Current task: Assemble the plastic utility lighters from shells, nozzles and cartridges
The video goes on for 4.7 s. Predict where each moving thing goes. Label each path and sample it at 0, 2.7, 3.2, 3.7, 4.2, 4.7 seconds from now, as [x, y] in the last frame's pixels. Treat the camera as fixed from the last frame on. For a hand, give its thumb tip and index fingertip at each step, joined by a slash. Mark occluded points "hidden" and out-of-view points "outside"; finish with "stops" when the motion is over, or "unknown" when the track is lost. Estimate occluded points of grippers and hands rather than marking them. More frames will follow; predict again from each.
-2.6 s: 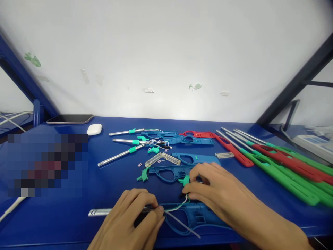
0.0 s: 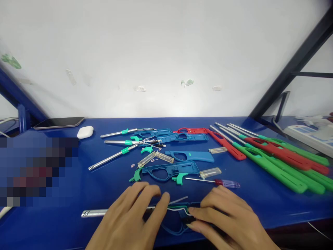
green plastic trigger: [180, 178] hidden hidden [180, 220] [181, 216] [180, 214]
metal nozzle with green collar and wired igniter: [114, 212] [124, 208] [126, 205] [125, 205] [127, 203] [126, 201]
blue lighter shell half: [177, 219] [185, 221] [185, 220] stops
right hand: [195, 224]/[191, 217] [197, 220]/[189, 218] [197, 217]/[191, 219] [197, 220]/[192, 220] stops

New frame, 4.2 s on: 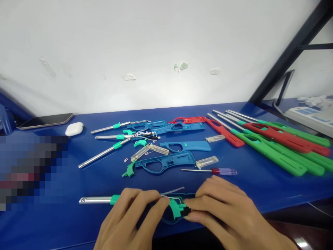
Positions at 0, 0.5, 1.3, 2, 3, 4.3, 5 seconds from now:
left hand: [143, 209]/[166, 200] [143, 200]/[167, 197] [147, 207]/[170, 203] [153, 207]/[172, 201] [168, 221]/[169, 201] [163, 223]/[170, 200] [165, 213]/[170, 197]
right hand: [191, 214]/[186, 213] [191, 213]/[183, 211] [191, 213]/[183, 210] [191, 213]/[184, 208] [198, 212]/[186, 212] [192, 207]/[194, 211] [190, 206]/[193, 211]

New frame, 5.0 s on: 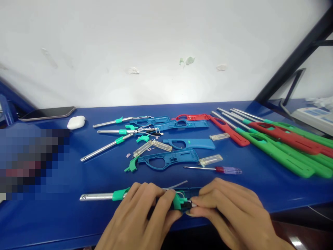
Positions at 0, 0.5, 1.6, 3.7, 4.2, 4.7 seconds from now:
metal nozzle with green collar and wired igniter: [120, 195] [119, 195] [120, 195] [123, 195] [127, 189] [119, 197]
left hand: [168, 209]/[173, 193] [167, 209]/[176, 192] [159, 213]/[179, 195] unknown
right hand: [194, 203]/[197, 209] [198, 204]/[194, 212] [192, 205]/[188, 204] [205, 205]/[189, 200] [203, 204]/[189, 205] [204, 207]/[192, 199]

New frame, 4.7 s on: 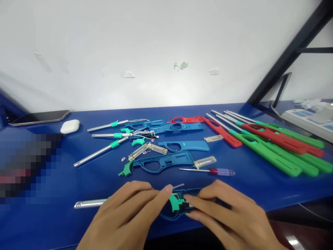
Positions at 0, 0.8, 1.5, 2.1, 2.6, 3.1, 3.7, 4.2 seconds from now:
metal nozzle with green collar and wired igniter: [112, 202] [109, 206] [113, 209] [114, 209] stops
blue lighter shell half: [182, 206] [176, 208] [178, 207] [179, 206] [184, 199] stops
left hand: [137, 210]/[171, 194] [138, 198]/[164, 195] [128, 208]/[163, 198] [128, 208]/[163, 198] [139, 200]/[158, 189] [126, 174]/[134, 168] [129, 174]/[136, 168] [119, 169]/[126, 165]
right hand: [197, 210]/[187, 202] [188, 210]/[173, 193] [182, 189]/[163, 195] [186, 191]/[165, 200] [205, 155]/[195, 147] [213, 150]/[205, 140] [211, 151]/[202, 145] [211, 155]/[204, 150]

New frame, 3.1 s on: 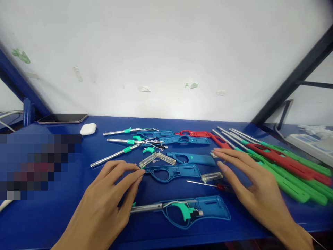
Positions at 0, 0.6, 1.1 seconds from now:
left hand: [140, 179]/[148, 174] [142, 180]/[149, 174] [136, 173]/[141, 170]
right hand: [221, 165]/[213, 155] [219, 166]/[210, 159] [219, 170]/[212, 165]

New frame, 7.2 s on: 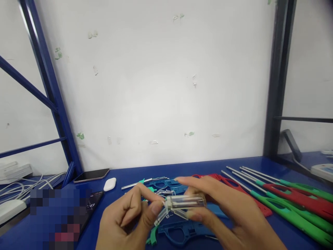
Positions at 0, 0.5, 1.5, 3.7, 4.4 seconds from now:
clear fuel cartridge: [185, 202] [185, 198] outside outside outside
right hand: [186, 203]/[176, 185] [191, 202]/[185, 197] outside outside outside

